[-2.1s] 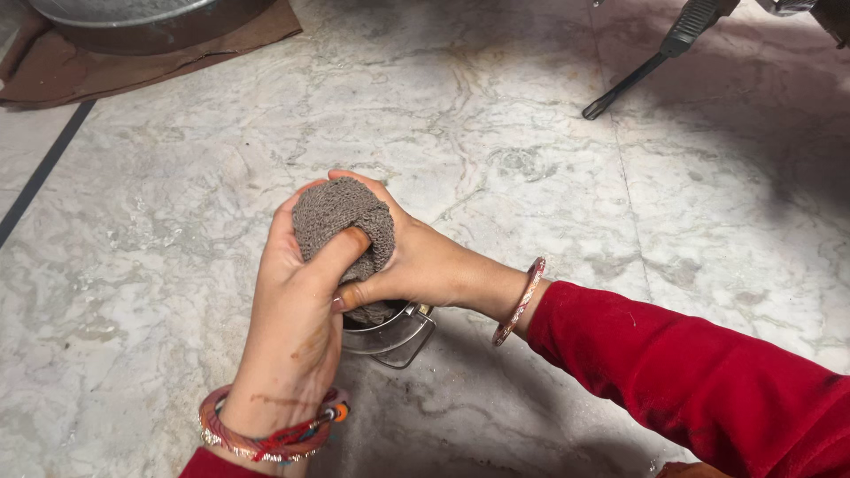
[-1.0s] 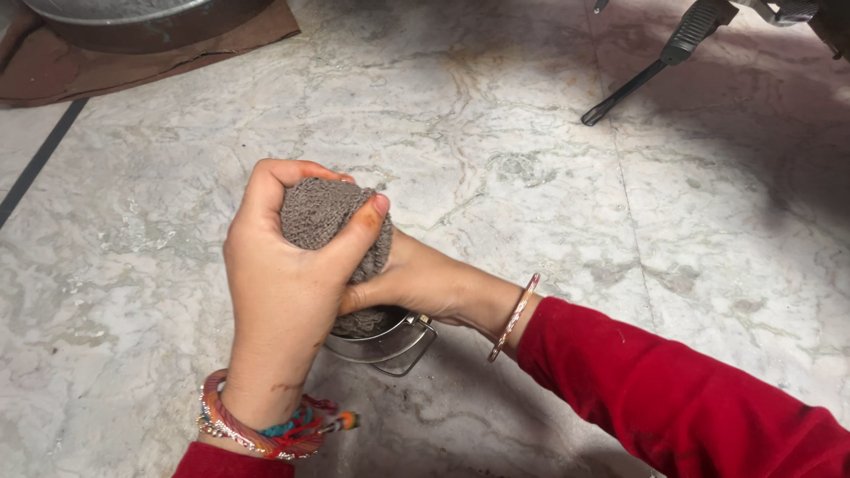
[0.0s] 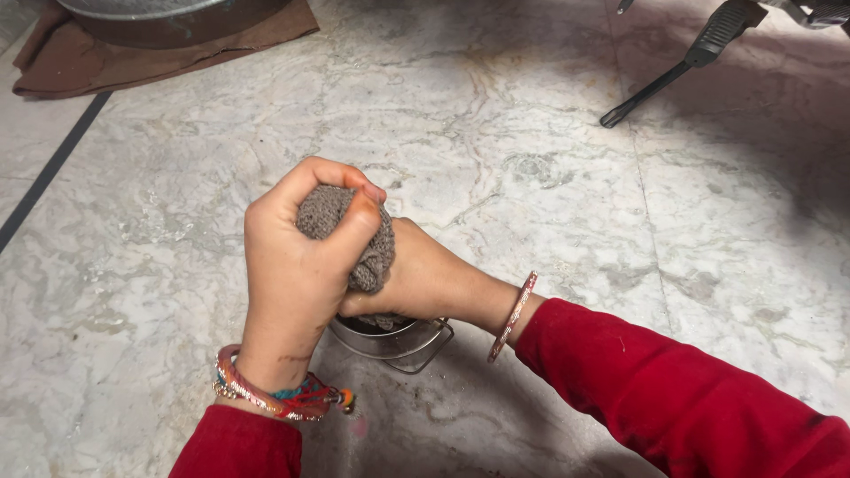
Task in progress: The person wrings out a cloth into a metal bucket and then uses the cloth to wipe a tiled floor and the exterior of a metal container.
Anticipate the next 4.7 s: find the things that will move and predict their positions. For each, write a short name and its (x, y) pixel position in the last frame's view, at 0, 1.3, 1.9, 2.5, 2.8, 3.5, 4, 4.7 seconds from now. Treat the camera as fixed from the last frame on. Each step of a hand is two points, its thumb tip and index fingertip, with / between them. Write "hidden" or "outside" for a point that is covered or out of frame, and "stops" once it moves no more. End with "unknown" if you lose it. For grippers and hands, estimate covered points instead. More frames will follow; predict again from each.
grey-brown knitted cloth: (348, 239) (367, 237) (369, 244) (348, 231) (360, 187) (370, 165) (398, 168) (360, 213)
left hand: (369, 197)/(369, 193) (370, 163)/(371, 196) (362, 163)/(354, 200) (332, 203)/(301, 148) (355, 264)/(316, 171) (396, 285)/(404, 269) (359, 239)/(339, 192) (299, 207)/(279, 156)
right hand: (338, 308)/(334, 262) (332, 288)/(339, 261) (335, 280)/(345, 266) (329, 282)/(330, 236) (309, 208)/(301, 207) (314, 159)/(324, 169) (390, 74)/(391, 91) (387, 135)/(326, 179)

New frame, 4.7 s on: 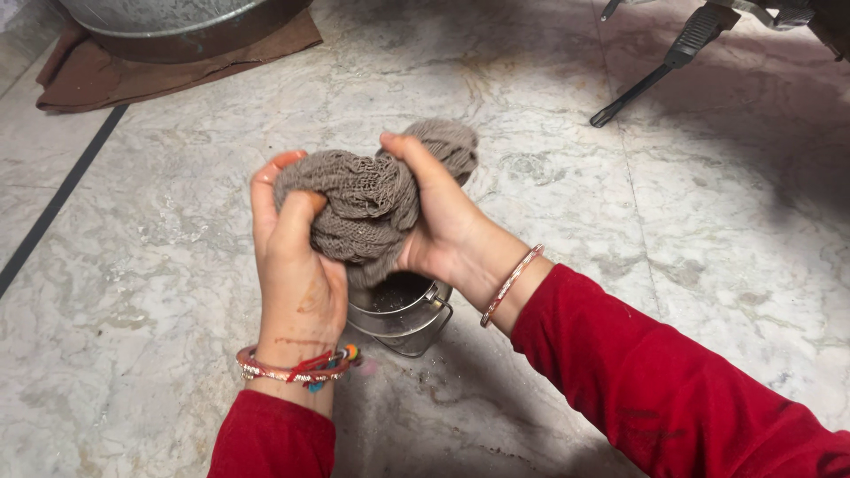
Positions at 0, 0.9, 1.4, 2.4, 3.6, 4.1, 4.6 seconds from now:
grey-brown knitted cloth: (365, 202) (367, 180) (337, 206) (331, 178) (370, 196) (399, 194) (513, 150)
small steel bucket with wire handle: (394, 303) (394, 303) (394, 303) (394, 303) (392, 295) (432, 289) (542, 251)
left hand: (313, 196)/(295, 153) (328, 208)/(355, 202) (308, 206)/(350, 189) (309, 209)/(334, 202) (297, 219)/(320, 239) (341, 205)/(377, 223) (457, 176)/(494, 189)
right hand: (388, 133)/(335, 174) (331, 190)/(338, 181) (298, 241)/(348, 179) (314, 212)/(353, 160) (351, 179)/(341, 187) (386, 172)/(376, 183) (510, 119)/(496, 132)

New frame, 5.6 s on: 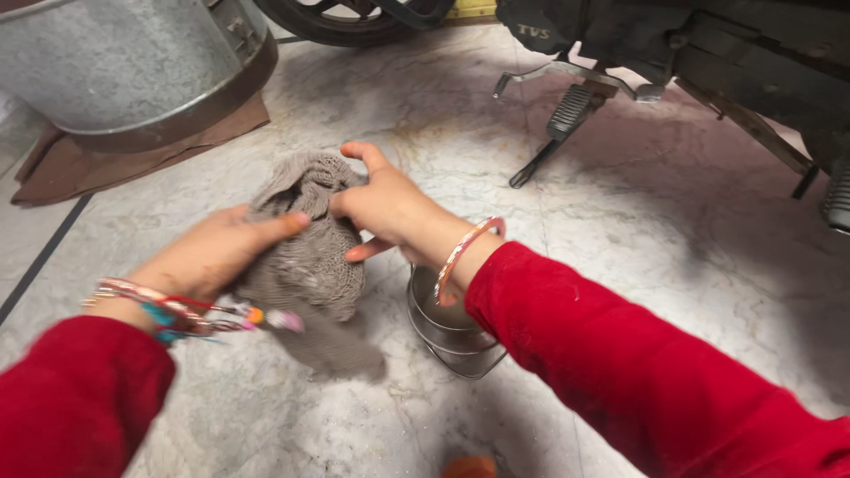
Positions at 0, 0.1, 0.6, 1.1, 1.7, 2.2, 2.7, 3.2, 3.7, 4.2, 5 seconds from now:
grey-brown knitted cloth: (303, 252) (296, 271) (275, 250) (222, 240) (185, 278) (228, 274) (188, 121) (265, 248) (277, 240) (281, 211) (283, 199)
left hand: (299, 222)/(307, 234) (275, 203)/(290, 228) (225, 176)/(272, 202) (139, 167)/(177, 198) (171, 231)/(184, 230) (197, 260)/(203, 260) (120, 101)/(106, 92) (243, 273)/(250, 245) (284, 272)/(280, 244) (289, 223)/(281, 201) (290, 216)/(273, 197)
right hand: (329, 208)/(339, 153) (338, 207)/(340, 166) (294, 232)/(311, 223) (298, 180)/(298, 180) (232, 246)/(239, 195) (245, 203)/(247, 214) (235, 76)/(250, 89) (291, 271)/(302, 257) (297, 259)/(310, 230) (297, 221)/(301, 195) (301, 211)/(310, 186)

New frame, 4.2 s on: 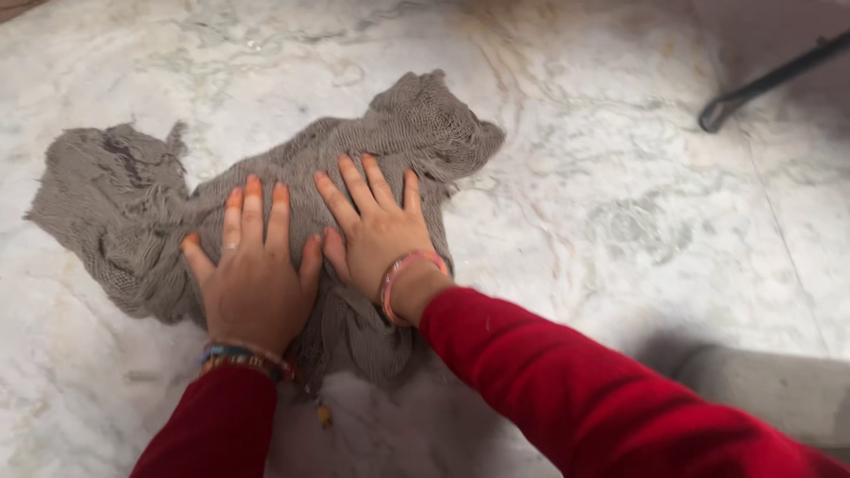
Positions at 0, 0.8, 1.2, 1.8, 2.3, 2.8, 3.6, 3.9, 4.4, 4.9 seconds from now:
grey-brown knitted cloth: (286, 212) (277, 182) (324, 284) (391, 397) (350, 257) (349, 258) (260, 157) (249, 144) (249, 100) (242, 30)
left hand: (315, 238)/(277, 188) (305, 218)/(252, 178) (367, 338)/(316, 296) (436, 469)/(387, 413) (364, 275)/(307, 234) (383, 326)/(312, 267) (284, 180)/(232, 111) (277, 160)/(228, 96) (275, 122)/(222, 50) (279, 9)/outside
right hand: (328, 231)/(321, 170) (325, 204)/(329, 145) (392, 328)/(395, 262) (458, 440)/(453, 370) (386, 254)/(380, 197) (408, 315)/(387, 236) (293, 182)/(303, 111) (284, 177)/(289, 105) (274, 104)/(277, 49) (289, 27)/outside

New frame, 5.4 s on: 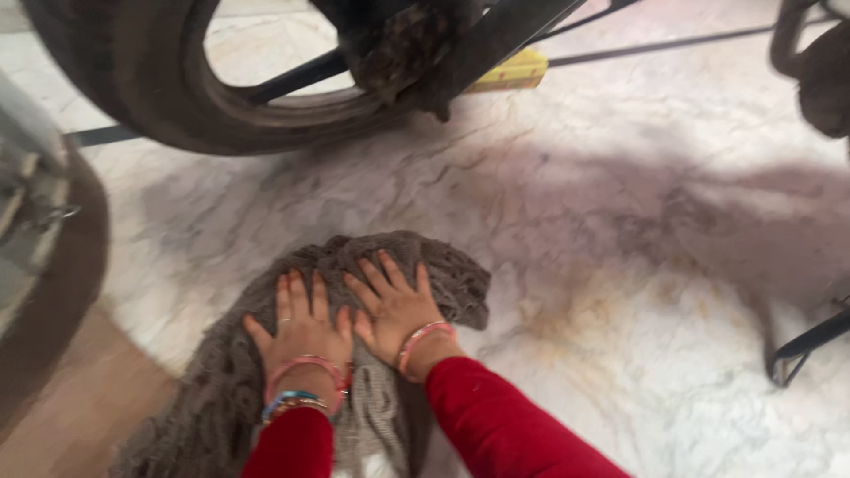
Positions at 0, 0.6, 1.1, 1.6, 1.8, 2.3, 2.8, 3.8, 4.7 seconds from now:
grey-brown knitted cloth: (332, 345) (342, 300) (347, 299) (354, 335) (359, 367) (363, 463) outside (352, 346) (484, 379)
left hand: (344, 307)/(315, 273) (355, 270)/(336, 229) (360, 270)/(334, 234) (378, 339)/(354, 290) (386, 377)/(361, 320) outside/(346, 430) outside (380, 312)/(347, 280) (536, 406)/(517, 354)
right hand: (357, 315)/(351, 275) (368, 284)/(381, 242) (367, 292)/(381, 253) (390, 363)/(405, 313) (397, 403)/(412, 348) outside/(408, 446) outside (402, 319)/(394, 275) (556, 388)/(575, 344)

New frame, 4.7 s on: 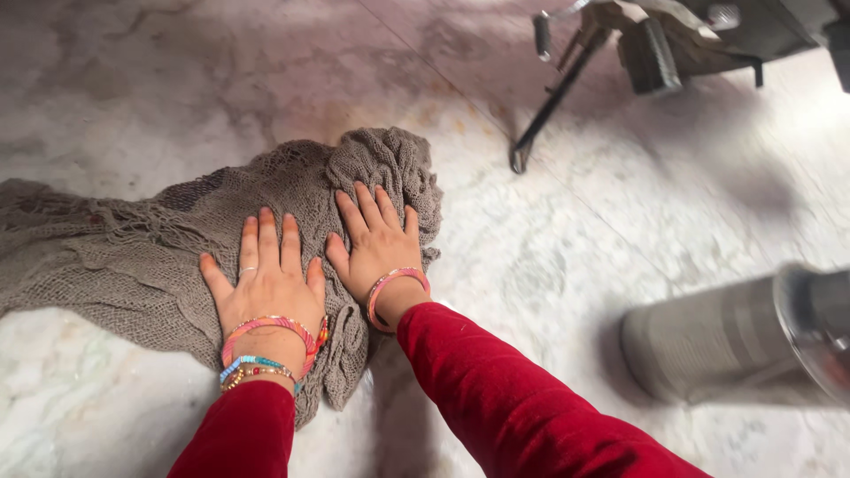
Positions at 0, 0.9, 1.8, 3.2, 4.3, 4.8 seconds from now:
grey-brown knitted cloth: (252, 252) (241, 416) (181, 266) (384, 370) (50, 317) (17, 426)
left hand: (315, 260)/(286, 217) (255, 449)/(200, 396) (213, 245)/(141, 215) (399, 420)/(382, 355) (30, 311)/outside (13, 443)/outside
right hand: (333, 237)/(345, 191) (286, 443)/(300, 369) (245, 228)/(220, 182) (421, 388)/(438, 336) (54, 327)/(46, 264) (74, 451)/(54, 380)

